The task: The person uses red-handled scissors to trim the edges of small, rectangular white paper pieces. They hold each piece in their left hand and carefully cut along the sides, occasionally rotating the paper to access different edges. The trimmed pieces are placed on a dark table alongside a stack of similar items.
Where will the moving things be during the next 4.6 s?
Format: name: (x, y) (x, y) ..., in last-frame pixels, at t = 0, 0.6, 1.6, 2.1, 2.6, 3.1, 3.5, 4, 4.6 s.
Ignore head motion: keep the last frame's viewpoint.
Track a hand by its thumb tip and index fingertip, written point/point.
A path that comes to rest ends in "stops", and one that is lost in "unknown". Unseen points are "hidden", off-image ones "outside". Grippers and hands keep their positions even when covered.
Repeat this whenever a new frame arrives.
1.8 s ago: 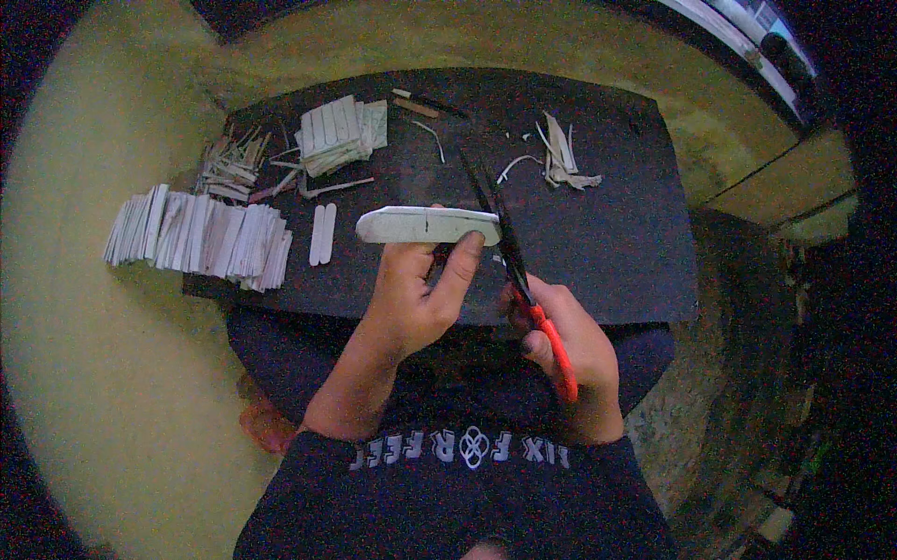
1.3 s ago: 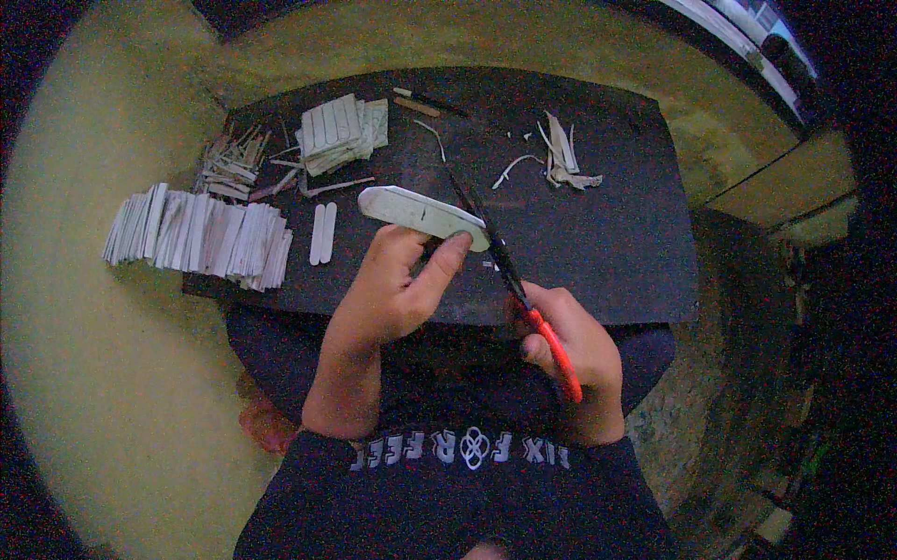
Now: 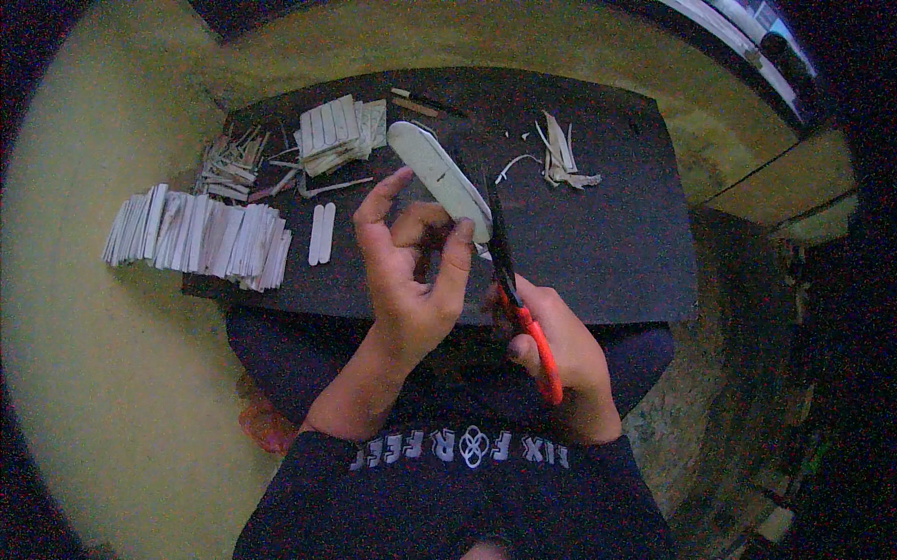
rounded white paper piece: (443, 178) (448, 174) (443, 176) (437, 180) (437, 196) (445, 198) (443, 200) (439, 198) (436, 198)
left hand: (464, 228)/(399, 171) (459, 226)/(412, 162) (455, 226)/(406, 162) (441, 213)/(389, 155) (428, 199)/(369, 145) (438, 204)/(395, 152) (438, 205)/(386, 150) (433, 206)/(375, 148) (428, 203)/(369, 149)
right hand: (491, 354)/(499, 303) (491, 354)/(499, 308) (487, 355)/(509, 325) (482, 361)/(505, 324) (491, 375)/(511, 322) (493, 376)/(498, 309) (488, 371)/(505, 320) (482, 367)/(507, 325) (478, 355)/(516, 326)

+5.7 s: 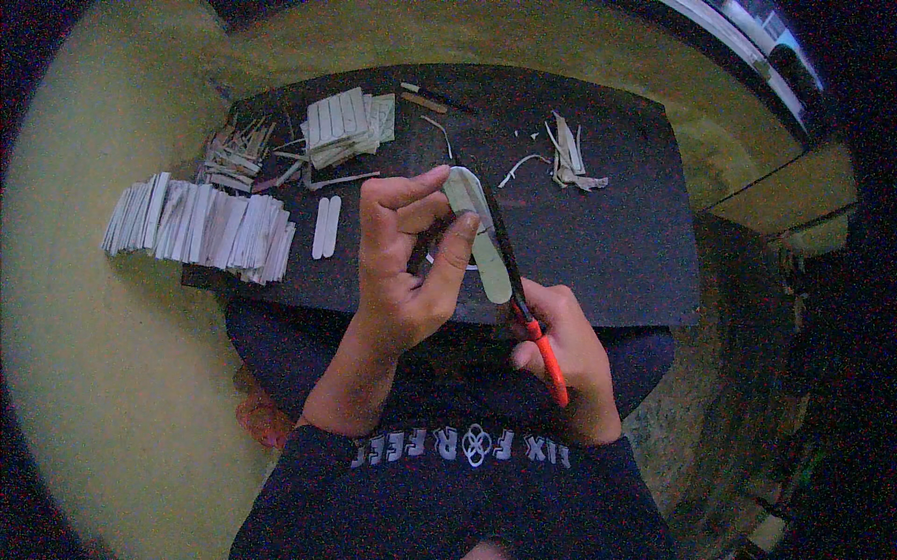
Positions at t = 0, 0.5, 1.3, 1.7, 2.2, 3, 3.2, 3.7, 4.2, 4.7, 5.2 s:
red-handled scissors: (526, 312) (523, 311) (520, 307) (530, 311) (532, 312) (531, 305) (534, 306) (534, 307) (535, 308) (535, 307) (579, 228)
rounded white paper piece: (479, 235) (477, 236) (473, 234) (501, 264) (503, 267) (504, 269) (514, 277) (510, 276) (505, 277) (502, 276) (494, 237)
left hand: (467, 223)/(454, 202) (461, 222)/(454, 215) (450, 221)/(420, 180) (482, 245)/(453, 200) (492, 254)/(460, 203) (494, 254)/(472, 208) (504, 261)/(483, 218) (500, 260)/(477, 215) (495, 260)/(476, 215) (493, 260)/(473, 210) (485, 229)/(461, 181)
right hand: (496, 369)/(511, 311) (489, 363)/(508, 311) (483, 356)/(517, 323) (492, 367)/(506, 304) (495, 368)/(508, 310) (500, 366)/(509, 308) (512, 364)/(512, 288) (516, 366)/(506, 306) (516, 370)/(515, 315) (508, 363)/(518, 319) (565, 239)/(546, 248)

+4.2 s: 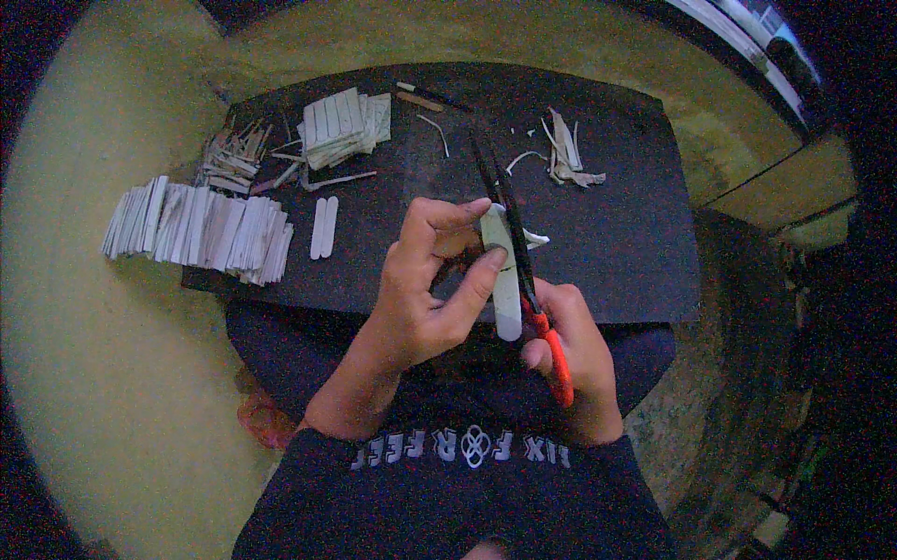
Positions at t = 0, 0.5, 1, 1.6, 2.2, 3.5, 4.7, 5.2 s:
red-handled scissors: (534, 304) (534, 303) (576, 224) (518, 230) (508, 240) (501, 251) stops
rounded white paper piece: (503, 273) (500, 272) (491, 234) (465, 230) (384, 246) (362, 228) stops
left hand: (493, 256)/(473, 211) (491, 256)/(470, 206) (483, 226)/(458, 178) (461, 226)/(452, 202) (375, 239)/(368, 226) (333, 245)/(332, 226) (346, 254)/(343, 235) (360, 235)/(359, 218)
right hand: (516, 367)/(514, 312) (507, 360)/(518, 316) (564, 236)/(545, 245) (519, 255)/(537, 238) (516, 261)/(534, 243) (367, 252)/(370, 223) (362, 267)/(366, 226) (443, 228)/(455, 199)

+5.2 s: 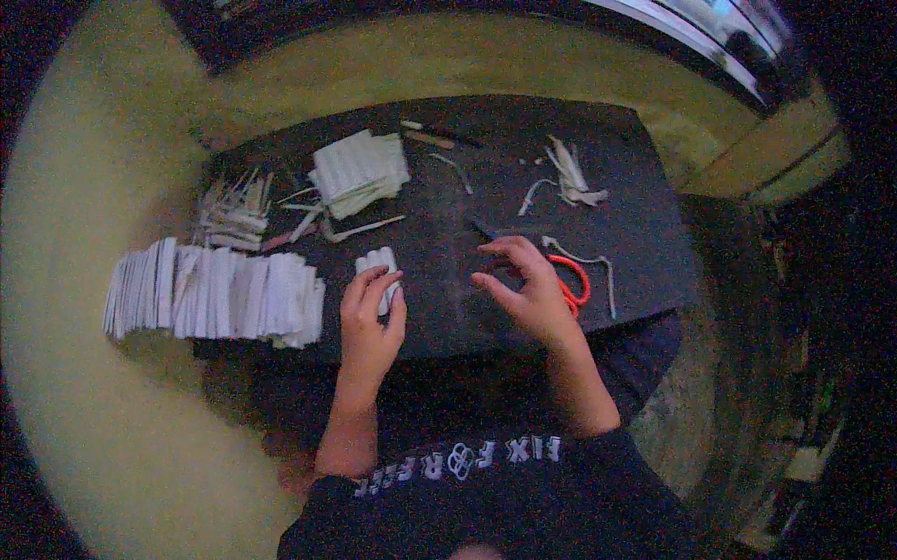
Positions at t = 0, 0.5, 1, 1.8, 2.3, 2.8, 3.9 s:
long bent paper offcut: (594, 260) (562, 258) (553, 192) (577, 185) hidden hidden hidden
short curved paper offcut: (457, 168) (457, 168) (452, 183) (581, 185) hidden hidden hidden
left hand: (397, 293)/(395, 275) (494, 276)/(494, 257) (464, 204)/(452, 188) (571, 233)/(570, 212) (422, 210)/(407, 192) (381, 215)/(348, 209) (386, 217)/(345, 202)
right hand: (484, 280)/(491, 249) (579, 264)/(579, 252) (566, 182)/(560, 173) (588, 200)/(593, 190) (581, 213)/(587, 201) (527, 270)/(527, 256) (555, 286)/(552, 278)

